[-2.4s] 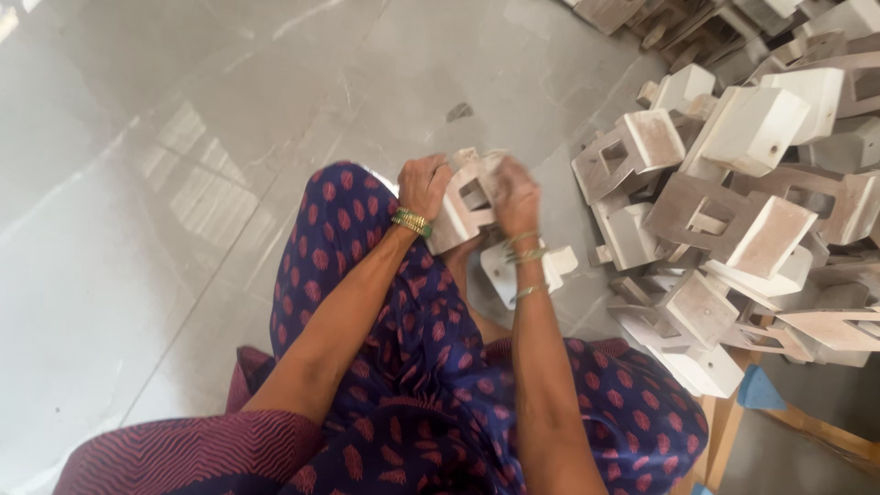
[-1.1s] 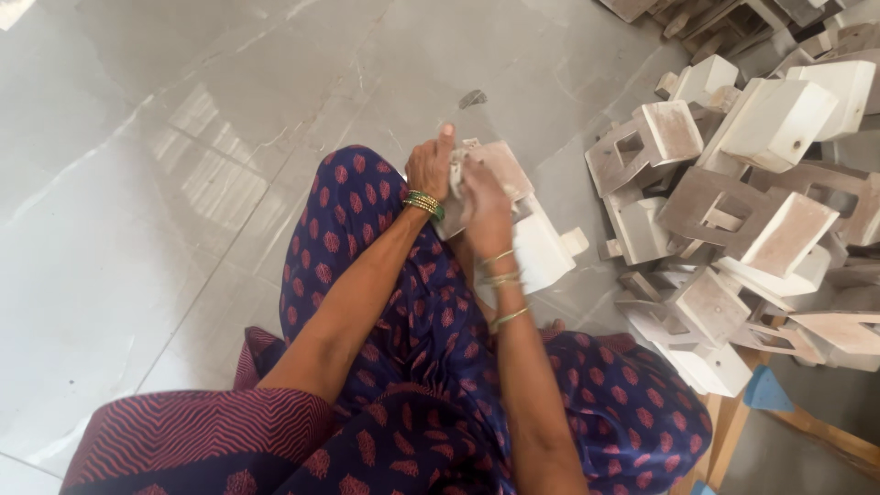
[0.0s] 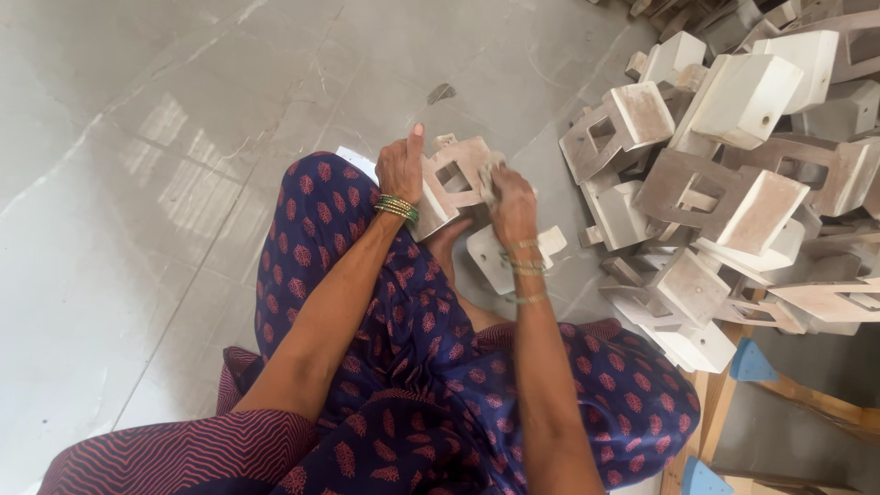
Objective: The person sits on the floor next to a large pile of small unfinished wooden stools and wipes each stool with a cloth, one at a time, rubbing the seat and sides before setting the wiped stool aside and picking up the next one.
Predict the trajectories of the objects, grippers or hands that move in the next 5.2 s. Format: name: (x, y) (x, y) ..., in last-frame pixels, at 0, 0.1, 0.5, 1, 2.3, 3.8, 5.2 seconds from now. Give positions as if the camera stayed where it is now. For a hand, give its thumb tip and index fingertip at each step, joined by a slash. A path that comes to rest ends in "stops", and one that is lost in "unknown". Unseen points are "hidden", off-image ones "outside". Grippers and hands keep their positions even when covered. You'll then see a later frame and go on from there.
small unfinished wooden stool: (474, 203) (471, 204) (476, 200) (475, 185) (482, 188) (472, 160) (474, 149)
beige wiping cloth: (490, 173) (507, 200) (520, 224) (528, 203) (525, 202) (513, 238) (534, 139)
left hand: (416, 124)/(416, 159) (413, 121)/(414, 156) (416, 117)/(413, 143) (420, 131)/(414, 154) (437, 127)/(424, 151) outside (448, 175)/(439, 88)
right hand: (504, 193)/(495, 169) (519, 213)/(509, 193) (487, 260)/(516, 220) (517, 235)/(523, 202) (543, 230)/(542, 201) (531, 240)/(535, 223) (513, 161)/(515, 137)

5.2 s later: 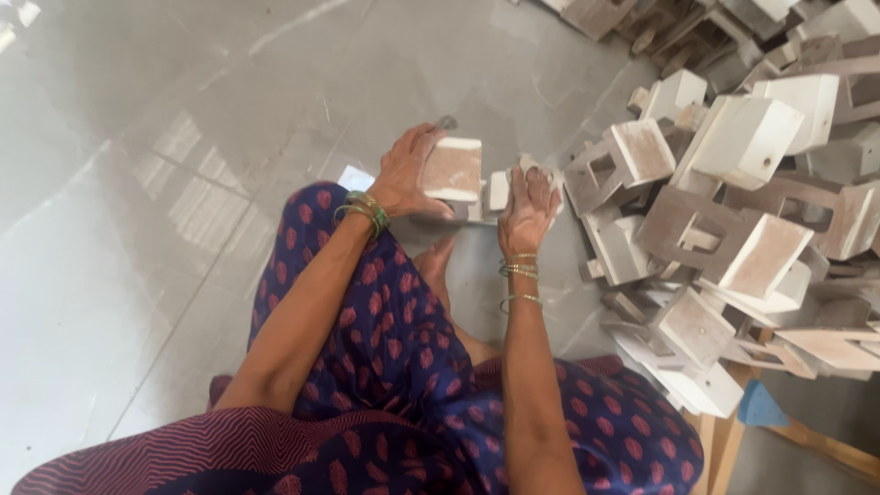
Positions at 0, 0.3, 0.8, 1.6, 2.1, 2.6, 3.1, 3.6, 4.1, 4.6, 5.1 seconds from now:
small unfinished wooden stool: (474, 182) (468, 189) (457, 195) (496, 204) (493, 200) (471, 187) (461, 183) (472, 182) (461, 177) stops
beige wiping cloth: (535, 173) (533, 188) (513, 167) (465, 152) (441, 143) (527, 186) (541, 192) (541, 228) (523, 178) (493, 172) (522, 211)
left hand: (447, 208)/(440, 124) (408, 110)/(320, 49) (393, 122)/(399, 136) (401, 133)/(444, 169) (384, 140)/(437, 155) (438, 163)/(439, 163) (439, 173)/(405, 157) (441, 178)/(420, 156) (436, 125)/(419, 135) (420, 127)/(418, 139) (419, 130)/(416, 140)
right hand: (513, 195)/(516, 171) (513, 205)/(514, 181) (502, 198)/(498, 170) (449, 177)/(439, 149) (461, 197)/(445, 165) (508, 230)/(502, 193) (538, 201)/(555, 180) (553, 209)/(550, 206) (513, 196)/(520, 172) (499, 209)/(499, 171) (529, 211)/(533, 197)

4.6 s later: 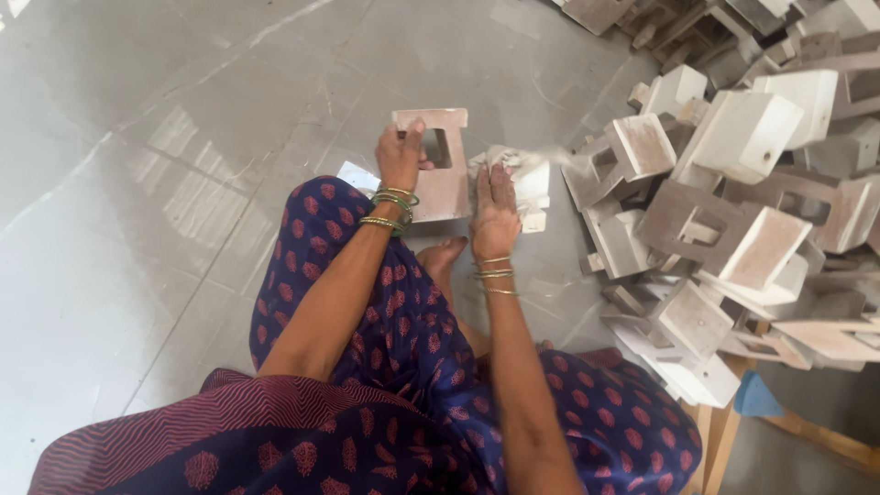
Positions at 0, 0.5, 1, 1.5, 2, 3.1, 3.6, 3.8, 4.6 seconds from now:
small unfinished wooden stool: (457, 175) (460, 173) (472, 173) (499, 170) (508, 181) (519, 216) (519, 216) (519, 216) (504, 211)
beige wiping cloth: (495, 165) (524, 204) (516, 207) (488, 252) (484, 122) (490, 175) (495, 171) (495, 170) (481, 219)
left hand: (423, 119)/(421, 131) (422, 123)/(420, 132) (431, 128)/(429, 134) (456, 138)/(446, 155) (434, 115)/(449, 157) (320, 50)/outside (331, 69)/outside (330, 49)/outside (444, 149)/(473, 177)
right hand: (500, 202)/(501, 165) (530, 204)/(534, 190) (505, 213)/(508, 205) (495, 232)/(498, 220) (449, 148)/(453, 119) (474, 197)/(478, 174) (474, 192)/(480, 170) (475, 192)/(483, 167) (469, 252)/(468, 223)

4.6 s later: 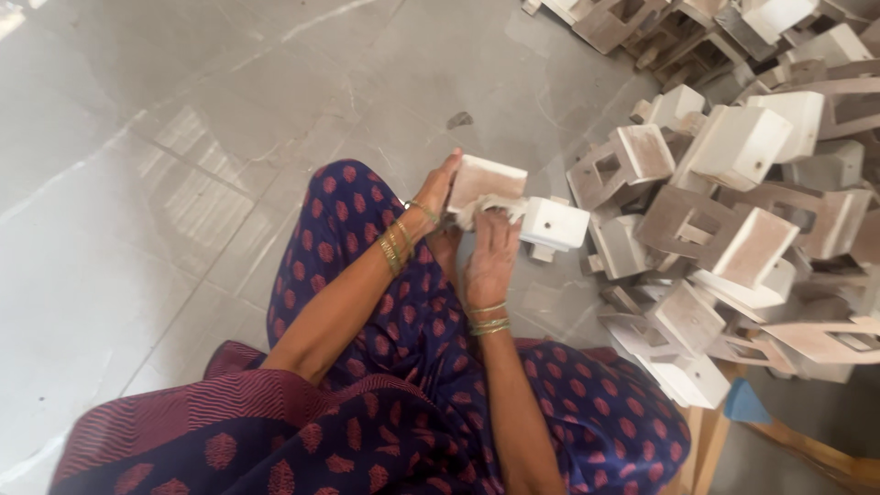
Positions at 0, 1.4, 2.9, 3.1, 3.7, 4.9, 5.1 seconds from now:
small unfinished wooden stool: (512, 203) (495, 252) (511, 241) (506, 240) (474, 169) (468, 175) (469, 177)
beige wiping cloth: (490, 210) (517, 190) (533, 226) (536, 224) (509, 187) (530, 186) (538, 182)
left hand: (458, 144)/(482, 174) (462, 220)/(449, 236) (463, 221)/(454, 232) (461, 213)/(453, 222) (425, 132)/(415, 150) (425, 132)/(422, 153) (432, 131)/(430, 151)
right hand: (476, 242)/(478, 214) (505, 219)/(509, 184) (532, 237)/(539, 218) (538, 243)/(540, 225) (511, 201)/(513, 184) (490, 224)/(511, 180) (510, 224)/(518, 174)

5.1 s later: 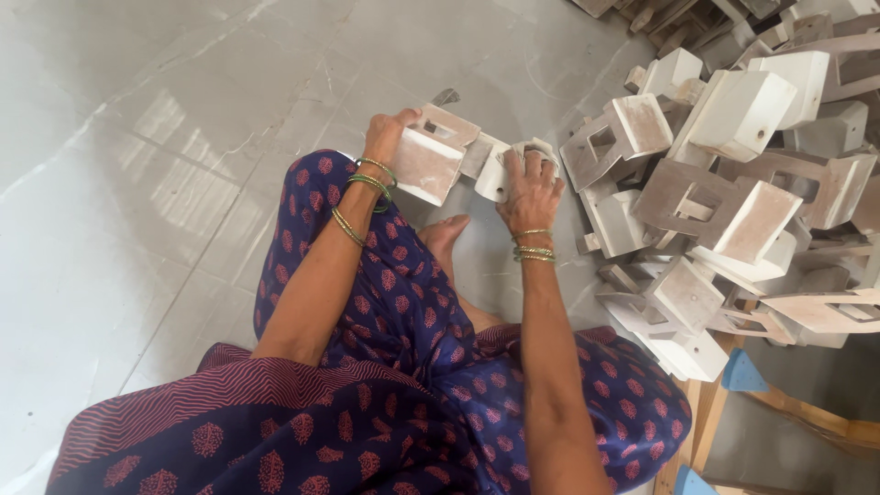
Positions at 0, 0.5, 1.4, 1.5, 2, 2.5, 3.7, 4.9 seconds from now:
small unfinished wooden stool: (458, 158) (467, 171) (503, 188) (504, 185) (498, 183) (477, 176) (476, 167) (476, 168)
beige wiping cloth: (531, 159) (536, 196) (458, 130) (458, 131) (445, 141) (511, 191) (537, 242) (540, 169)
left hand: (416, 109)/(416, 131) (445, 117)/(424, 152) (413, 96)/(461, 141) (412, 99)/(464, 136) (416, 99)/(458, 130) (455, 145)/(451, 150) (443, 129)/(434, 128) (442, 122)/(443, 139)
right hand: (502, 205)/(509, 152) (521, 200)/(539, 177) (450, 153)/(448, 122) (458, 179)/(451, 142) (474, 193)/(466, 165) (507, 217)/(511, 185) (548, 230)/(552, 213) (516, 191)/(531, 164)

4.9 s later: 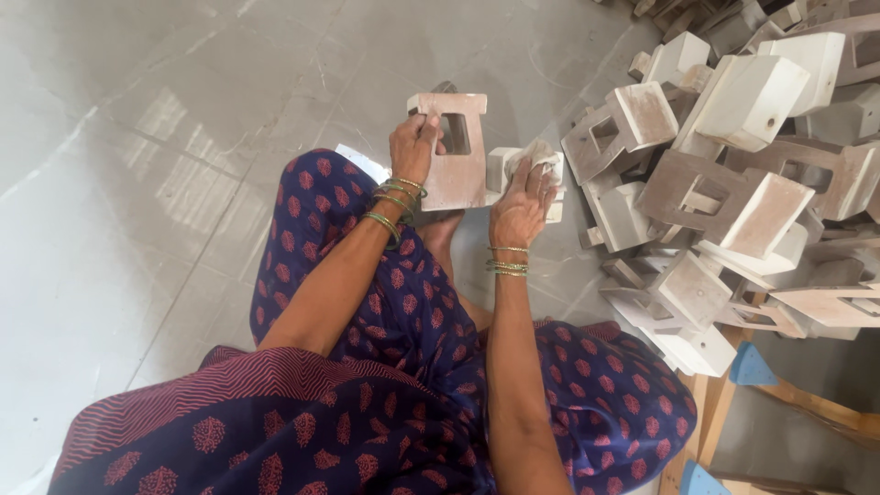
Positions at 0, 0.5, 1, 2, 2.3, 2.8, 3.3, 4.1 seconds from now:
small unfinished wooden stool: (472, 162) (472, 159) (488, 153) (474, 169) (475, 170) (480, 162) (483, 170) (482, 181)
beige wiping cloth: (539, 162) (530, 189) (454, 176) (498, 97) (511, 117) (520, 184) (520, 177) (523, 282)
left hand: (436, 115)/(438, 133) (437, 111)/(441, 130) (444, 111)/(450, 127) (445, 126)/(445, 157) (446, 129)/(448, 159) (436, 119)/(448, 147) (447, 130)/(444, 158) (451, 162)/(420, 113)
right hand: (515, 185)/(530, 158) (532, 186)/(554, 166) (453, 194)/(450, 176) (480, 103)/(481, 83) (492, 136)/(494, 105) (534, 204)/(532, 179) (510, 190)/(519, 162) (544, 249)/(549, 238)

